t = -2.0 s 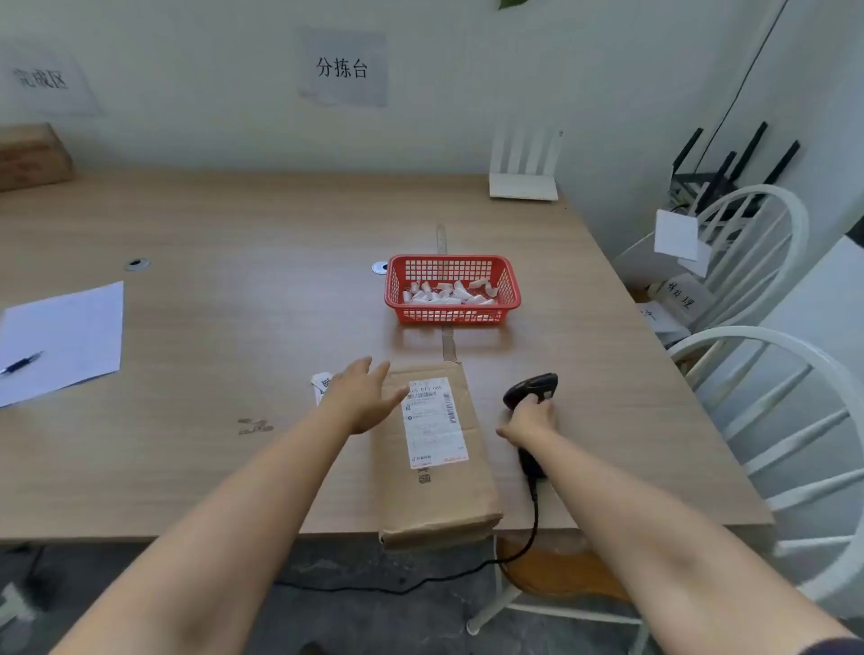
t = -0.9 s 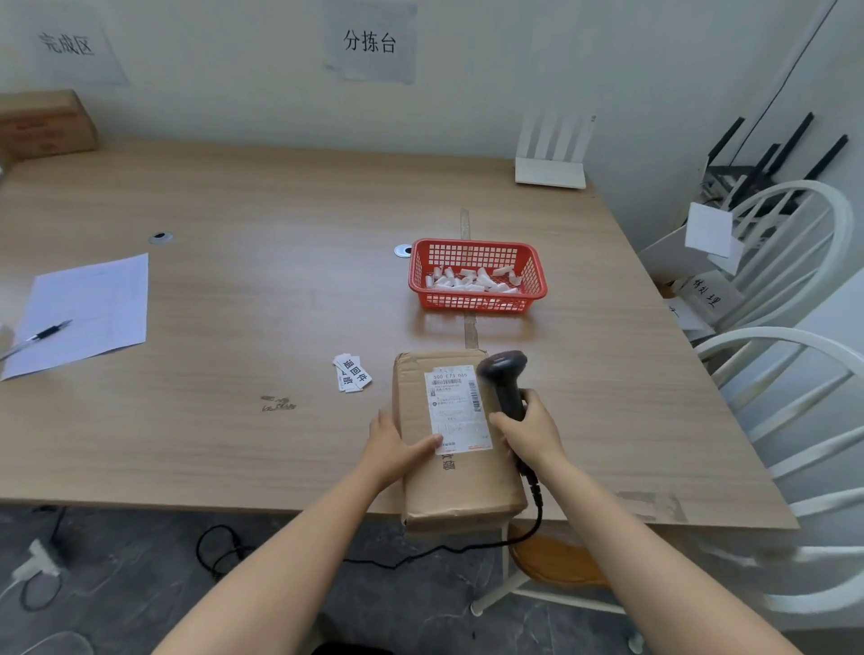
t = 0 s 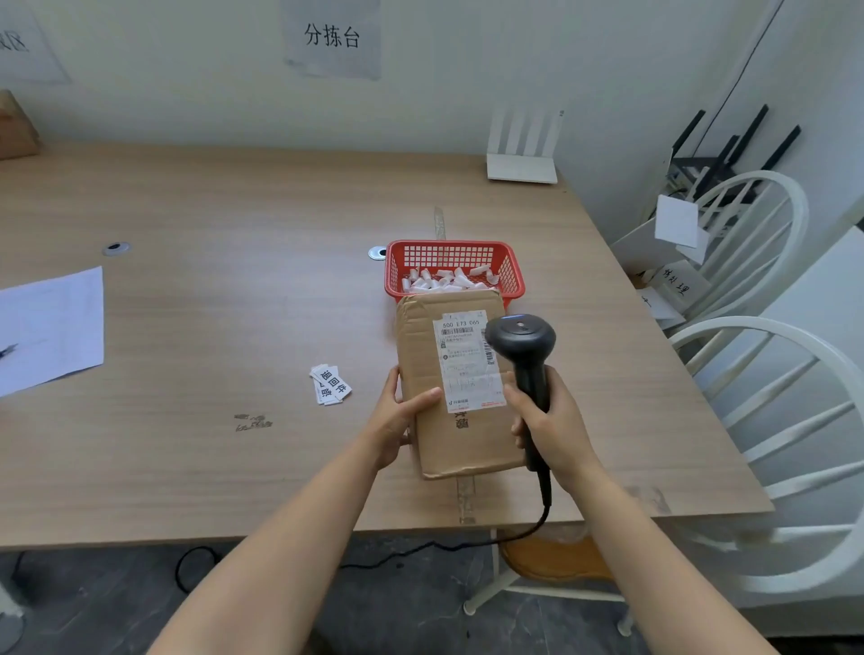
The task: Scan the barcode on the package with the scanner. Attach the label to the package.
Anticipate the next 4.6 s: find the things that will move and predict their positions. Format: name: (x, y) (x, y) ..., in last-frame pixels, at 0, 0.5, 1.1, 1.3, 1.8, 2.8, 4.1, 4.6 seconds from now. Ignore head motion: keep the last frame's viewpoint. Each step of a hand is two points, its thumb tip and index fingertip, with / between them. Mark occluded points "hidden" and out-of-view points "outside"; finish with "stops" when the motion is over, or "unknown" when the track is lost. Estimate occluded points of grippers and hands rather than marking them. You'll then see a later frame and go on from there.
cardboard package: (459, 384) (472, 381) (471, 390) (470, 407) (469, 393) stops
black barcode scanner: (529, 375) (531, 399) (537, 403) (550, 407) (578, 382) (554, 418) stops
printed sticker label: (332, 384) (332, 384) (332, 384) (332, 384) (332, 384) (332, 384) (330, 372) (347, 336)
left hand: (443, 394)/(423, 367) (457, 389)/(441, 362) (459, 393)/(438, 368) (453, 402)/(431, 387) (447, 382)/(433, 375) (409, 405)/(387, 378) (327, 381)/(329, 363) (335, 340)/(341, 335)
right hand: (502, 386)/(508, 383) (503, 401)/(507, 402) (508, 403)/(508, 402) (518, 407)/(524, 405) (556, 393)/(572, 378) (534, 437)/(570, 420) (346, 390)/(352, 387) (369, 351)/(377, 349)

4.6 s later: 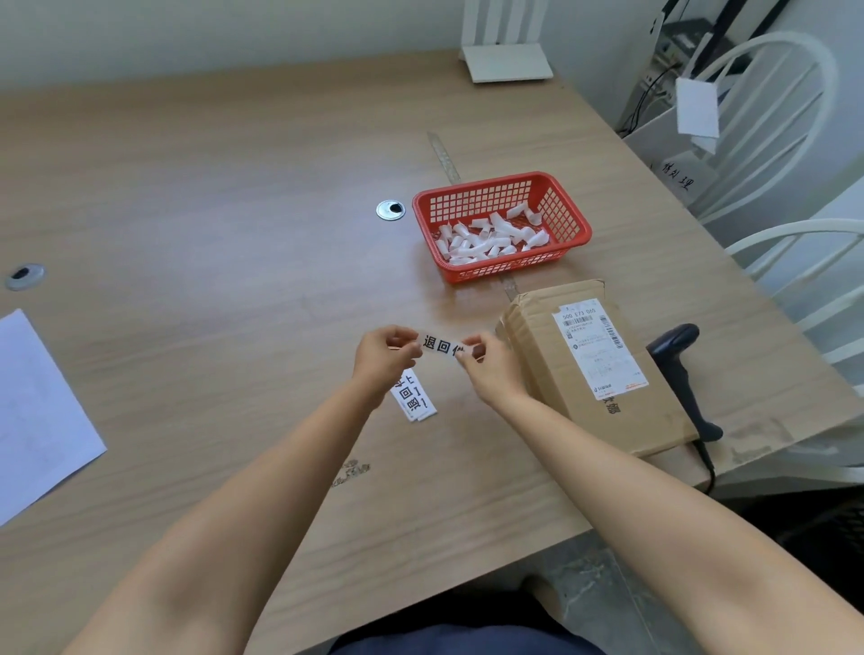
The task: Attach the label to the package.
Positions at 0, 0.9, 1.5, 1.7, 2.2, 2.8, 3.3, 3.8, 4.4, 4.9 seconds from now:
printed sticker label: (443, 346) (514, 308) (524, 303) (523, 305) (503, 323) (499, 325) (504, 307) (500, 315) (492, 322) (498, 323)
printed sticker label: hidden hidden hidden (496, 310) (480, 350) (458, 392) stops
left hand: (414, 348)/(415, 340) (491, 302)/(496, 294) (507, 294)/(526, 290) (494, 303)/(511, 297) (456, 348)/(461, 345) (477, 338)/(486, 340) (491, 316)/(505, 319) (492, 323)/(504, 325) (493, 326)/(500, 330) (495, 325)/(505, 334)
right hand: (459, 352)/(462, 346) (488, 307)/(494, 286) (505, 304)/(513, 287) (515, 304)/(518, 301) (509, 322)/(507, 328) (508, 326)/(508, 329) (506, 321)/(503, 314) (509, 324)/(504, 317) (508, 329)/(502, 322) (513, 331)/(504, 327)

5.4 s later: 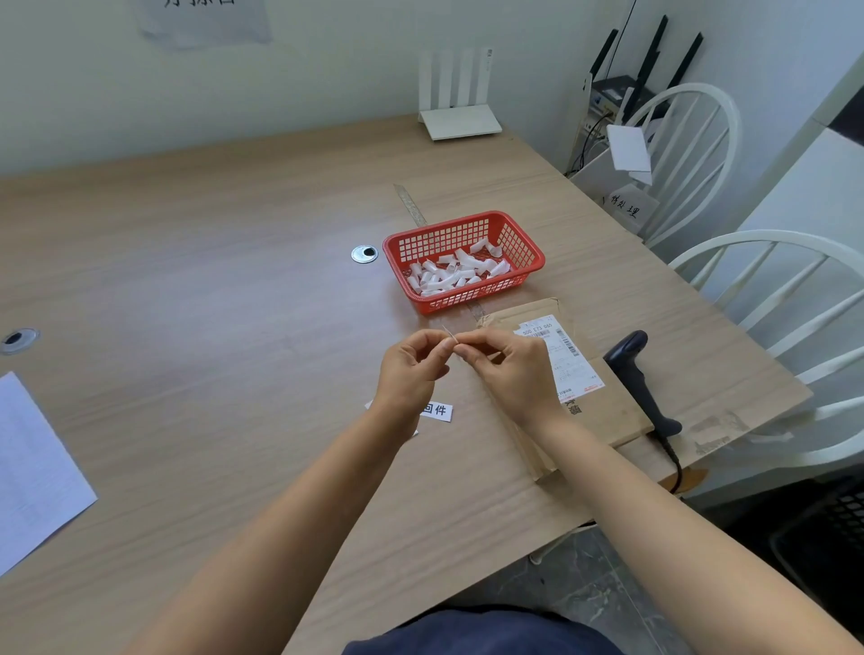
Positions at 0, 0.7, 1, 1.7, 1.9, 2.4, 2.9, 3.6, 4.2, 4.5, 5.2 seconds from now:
printed sticker label: (452, 338) (463, 348) (488, 308) (521, 274) (520, 275) (525, 257) (523, 260) (521, 271) (558, 229) (601, 203) (554, 214)
white label backing paper: hidden hidden hidden hidden hidden hidden hidden hidden (517, 247) (497, 235) (513, 236)
left hand: (454, 337)/(461, 343) (463, 334)/(470, 338) (484, 304)/(491, 306) (513, 274)/(509, 274) (515, 269)/(511, 269) (521, 251)/(535, 246) (518, 259)/(528, 254) (518, 268)/(530, 263) (496, 259)/(508, 255) (488, 244)/(496, 240) (513, 233)/(521, 240)
right hand: (456, 344)/(453, 335) (470, 333)/(468, 341) (491, 303)/(489, 309) (518, 271)/(522, 272) (520, 270)/(517, 272) (526, 254)/(518, 243) (526, 256)/(520, 246) (527, 261)/(525, 269) (580, 217)/(581, 213) (628, 197)/(627, 192) (562, 224)/(562, 216)

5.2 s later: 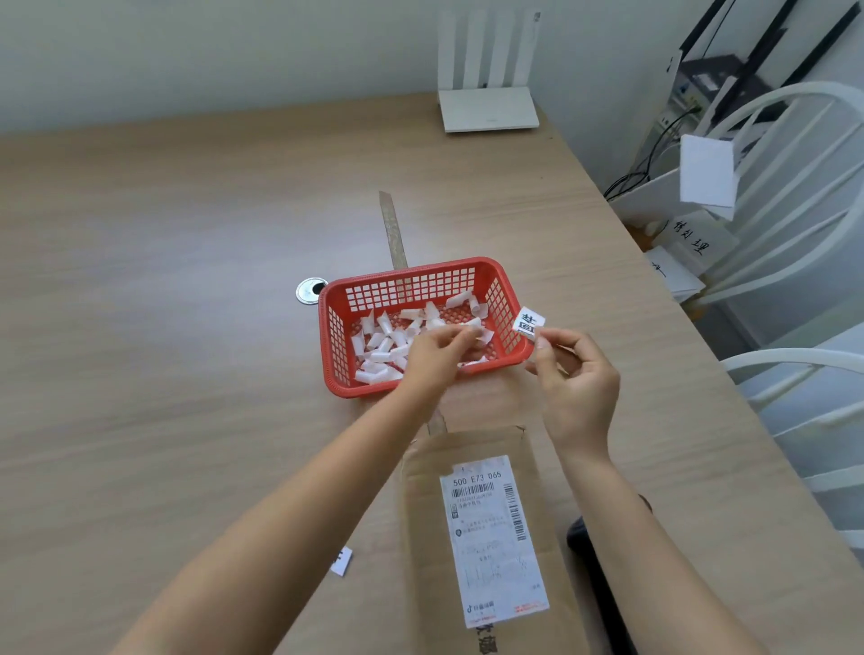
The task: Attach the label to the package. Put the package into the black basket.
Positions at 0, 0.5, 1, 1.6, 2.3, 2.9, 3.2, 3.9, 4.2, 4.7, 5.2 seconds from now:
cardboard package: (491, 565) (491, 565) (491, 565) (491, 565) (492, 565) (490, 615) outside outside outside outside outside
printed sticker label: (529, 323) (530, 391) (462, 480) (462, 433) (462, 433) (488, 478) (670, 544) outside outside outside outside
left hand: (475, 327)/(488, 336) (503, 405)/(508, 406) (430, 475)/(428, 483) (438, 428)/(432, 434) (413, 456)/(389, 435) (443, 618)/(418, 522) outside/(544, 557) outside outside outside outside
right hand: (541, 338)/(539, 331) (527, 427)/(546, 395) (500, 463)/(499, 472) (474, 423)/(486, 418) (524, 460)/(539, 437) (524, 623)/(568, 560) outside outside outside outside outside

